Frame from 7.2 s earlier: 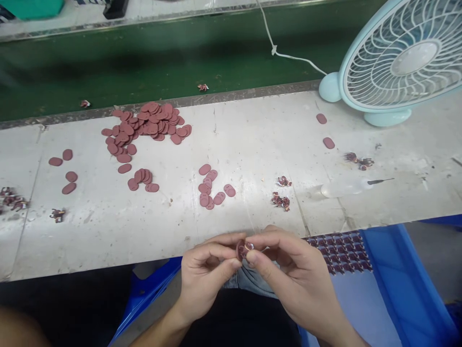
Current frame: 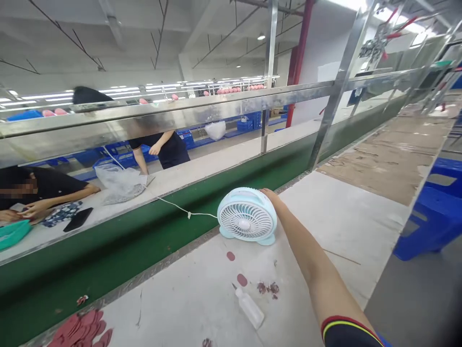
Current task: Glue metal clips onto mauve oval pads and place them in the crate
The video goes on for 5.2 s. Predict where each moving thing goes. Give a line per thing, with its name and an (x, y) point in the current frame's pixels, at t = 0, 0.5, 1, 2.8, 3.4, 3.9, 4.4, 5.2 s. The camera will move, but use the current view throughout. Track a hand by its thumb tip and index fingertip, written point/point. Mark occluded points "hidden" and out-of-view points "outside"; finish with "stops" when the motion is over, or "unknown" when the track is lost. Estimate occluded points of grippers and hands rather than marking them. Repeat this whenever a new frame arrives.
metal clip: hidden (71, 298) (91, 296) (159, 341) stops

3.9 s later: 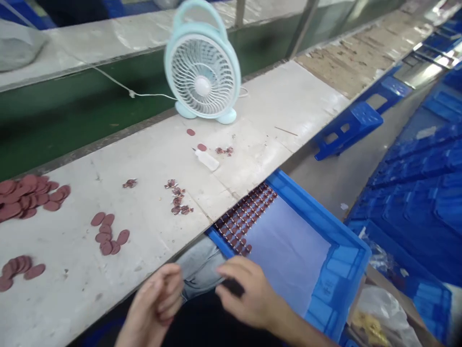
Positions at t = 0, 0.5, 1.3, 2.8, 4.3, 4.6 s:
translucent glue bottle: (207, 160) (207, 160) (207, 160) (133, 245) (103, 261) (144, 222)
left hand: (163, 275)/(174, 272) (94, 256)/(121, 233) (110, 273)/(109, 275) (113, 269)/(125, 251) stops
right hand: (218, 290)/(213, 271) (142, 277)/(117, 273) (127, 260)/(106, 263) (117, 253)/(130, 235) (101, 266)/(121, 242) unknown

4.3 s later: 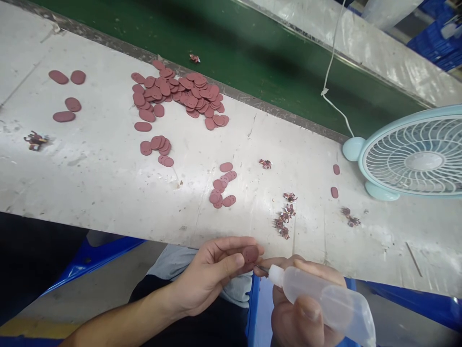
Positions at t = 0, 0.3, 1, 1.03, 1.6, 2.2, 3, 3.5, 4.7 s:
translucent glue bottle: (325, 300) (335, 265) (344, 234) stops
mauve oval pad: (249, 254) (249, 255) (238, 246) (236, 246) (212, 214) (213, 221) (221, 223) (250, 257) (257, 264)
metal clip: (194, 59) (194, 59) (194, 59) (194, 59) (231, 47) hidden hidden hidden hidden
metal clip: hidden hidden hidden hidden hidden hidden (291, 244) (280, 273) (267, 263)
left hand: (247, 255)/(254, 242) (247, 256)/(254, 242) (232, 246)/(241, 234) (231, 244)/(239, 233) (206, 211)/(218, 206) (206, 218)/(219, 210) (216, 225)/(224, 213) (246, 260)/(254, 246) (248, 270)/(247, 264)

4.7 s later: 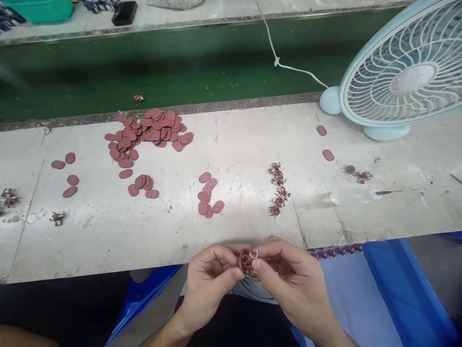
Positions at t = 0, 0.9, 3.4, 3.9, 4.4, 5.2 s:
mauve oval pad: (245, 261) (250, 261) (312, 289) (294, 287) (297, 288) hidden
left hand: (241, 270)/(238, 264) (245, 269)/(248, 273) unknown
right hand: (253, 262)/(251, 263) (256, 261)/(255, 260) (302, 281)/(304, 277) (291, 284)/(294, 281) (292, 284)/(295, 282) (280, 146)/(277, 149)

